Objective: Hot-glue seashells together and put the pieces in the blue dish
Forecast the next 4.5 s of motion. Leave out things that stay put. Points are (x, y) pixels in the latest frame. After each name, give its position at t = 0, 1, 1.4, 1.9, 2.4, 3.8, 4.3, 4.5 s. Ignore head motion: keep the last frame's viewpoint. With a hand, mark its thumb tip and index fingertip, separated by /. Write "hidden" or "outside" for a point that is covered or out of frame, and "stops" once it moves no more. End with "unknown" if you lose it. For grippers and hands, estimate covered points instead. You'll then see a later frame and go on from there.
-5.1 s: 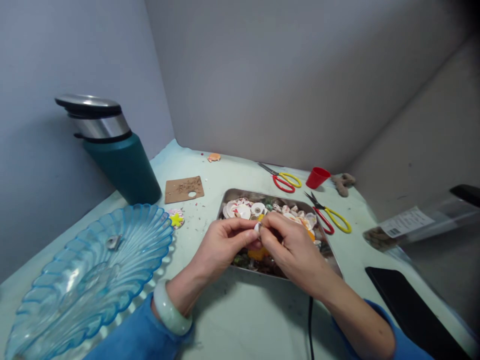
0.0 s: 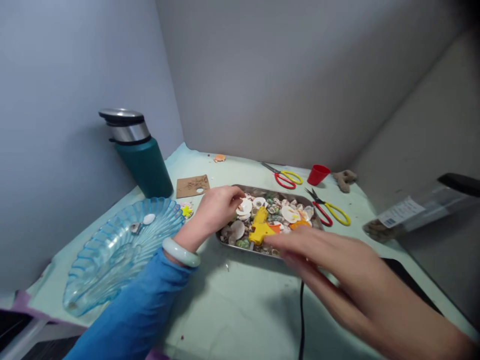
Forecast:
yellow hot glue gun: (263, 230) (336, 199) (329, 202) (329, 203) hidden (305, 230) stops
left hand: (240, 200)/(244, 201) (261, 213)/(263, 215) (264, 213)/(270, 215) (270, 225)/(273, 229) (253, 207)/(250, 207) (248, 213)/(250, 212) (250, 210)/(250, 207) (252, 212)/(250, 208)

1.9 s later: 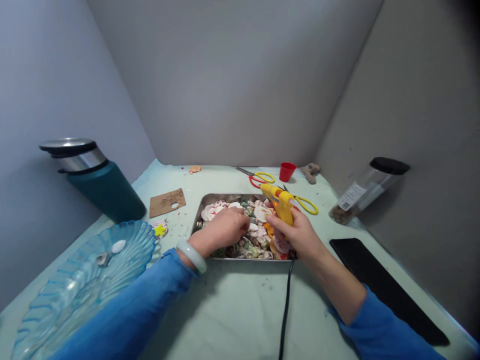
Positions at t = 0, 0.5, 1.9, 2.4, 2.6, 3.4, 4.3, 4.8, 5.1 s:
yellow hot glue gun: (281, 201) hidden (252, 232) stops
left hand: (242, 229)/(246, 232) (219, 215)/(217, 216) (214, 222)/(218, 220) (215, 219)/(216, 216) (216, 221)/(216, 217) (218, 224)/(223, 213) (220, 229)/(223, 214) (217, 223)/(222, 215) (212, 227)/(219, 216)

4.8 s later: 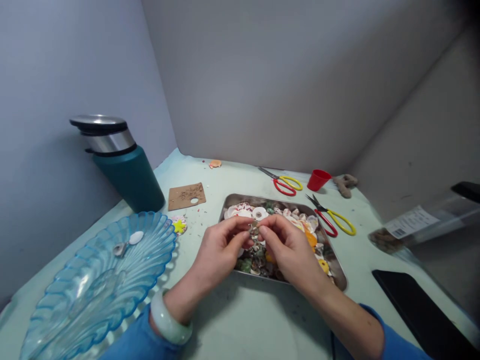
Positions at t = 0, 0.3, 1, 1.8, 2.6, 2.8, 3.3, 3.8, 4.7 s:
small gray seashell: (253, 229) (242, 227) (250, 228) (248, 225) (252, 229) (252, 231) (251, 229) (250, 230) (243, 229)
left hand: (251, 233)/(255, 224) (242, 235)/(250, 223) (248, 230)/(250, 228) (247, 227)/(245, 229) (252, 231)/(249, 233) (253, 232)/(250, 233) (254, 232)/(249, 235) (249, 229)/(250, 229) (243, 228)/(241, 231)
right hand: (261, 227)/(260, 232) (267, 223)/(266, 227) (256, 228)/(254, 230) (270, 216)/(265, 215) (258, 230)/(254, 230) (259, 228)/(255, 234) (258, 231)/(255, 238) (256, 232)/(256, 240) (273, 233)/(271, 235)

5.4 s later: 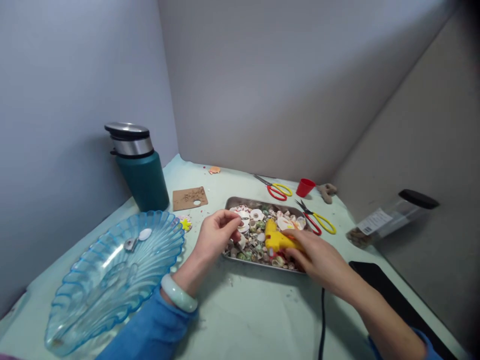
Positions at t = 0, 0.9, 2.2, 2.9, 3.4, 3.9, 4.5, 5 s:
yellow hot glue gun: (279, 240) (281, 255) (279, 253) (279, 251) (278, 252) stops
right hand: (290, 245)/(284, 234) (275, 261)/(266, 249) (275, 259)/(268, 254) (277, 256)/(270, 251) (275, 259)/(271, 253) (275, 258)/(271, 255) (274, 259)/(269, 251) (275, 260)/(269, 251)

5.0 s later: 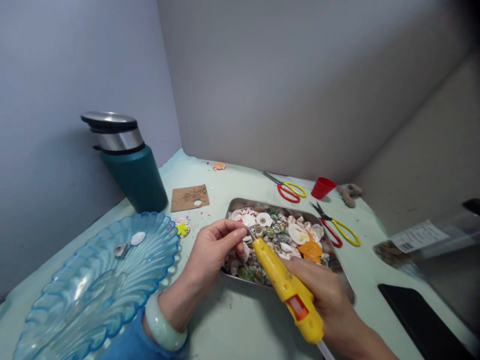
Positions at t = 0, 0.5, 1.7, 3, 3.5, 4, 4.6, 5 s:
yellow hot glue gun: (287, 287) (288, 286) (287, 283) (352, 295) stops
small gray seashell: (249, 229) (249, 229) (251, 231) (243, 228) (237, 224) (250, 234) (255, 240) (257, 241)
small gray-brown seashell: hidden hidden hidden hidden (265, 234) (278, 220) (268, 223) (266, 224)
left hand: (247, 229)/(246, 231) (247, 230)/(245, 231) (247, 230)/(246, 232) (243, 230)/(240, 229) (239, 225)/(237, 226) (247, 232)/(247, 235) (254, 238)/(254, 244) (254, 241)/(253, 248)
right hand: (283, 289)/(275, 275) (282, 288)/(275, 273) (283, 287)/(278, 266) (262, 262)/(264, 264) (267, 238)/(263, 238) (277, 226)/(268, 210) (265, 229)/(263, 218) (263, 228)/(265, 221)

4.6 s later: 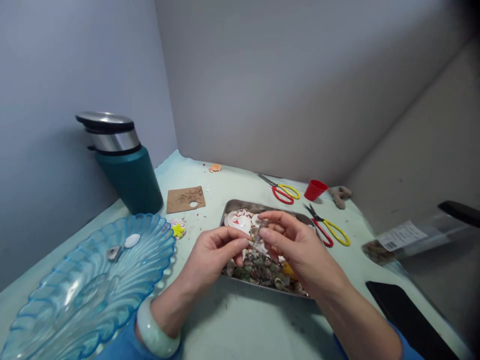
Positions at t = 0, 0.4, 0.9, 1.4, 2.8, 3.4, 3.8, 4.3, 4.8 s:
small gray seashell: (251, 241) (253, 242) (251, 241) (251, 239) (251, 239) (244, 232) stops
small gray-brown seashell: (263, 224) (261, 225) (259, 227) (254, 230) (254, 230) (251, 232) (251, 231) (249, 232) (248, 234)
left hand: (250, 239)/(250, 245) (250, 242)/(249, 248) (250, 240)/(249, 246) (249, 238)/(250, 243) (250, 238)/(249, 243) (242, 229)/(245, 233) (246, 237)/(247, 227) (246, 234)/(248, 228) (243, 233)/(243, 236)
right hand: (260, 229)/(258, 219) (259, 229)/(260, 222) (259, 232)/(261, 224) (256, 233)/(258, 229) (256, 232)/(255, 226) (256, 228)/(257, 233) (254, 230)/(258, 234) (253, 232)/(253, 232) (254, 236)/(251, 234)

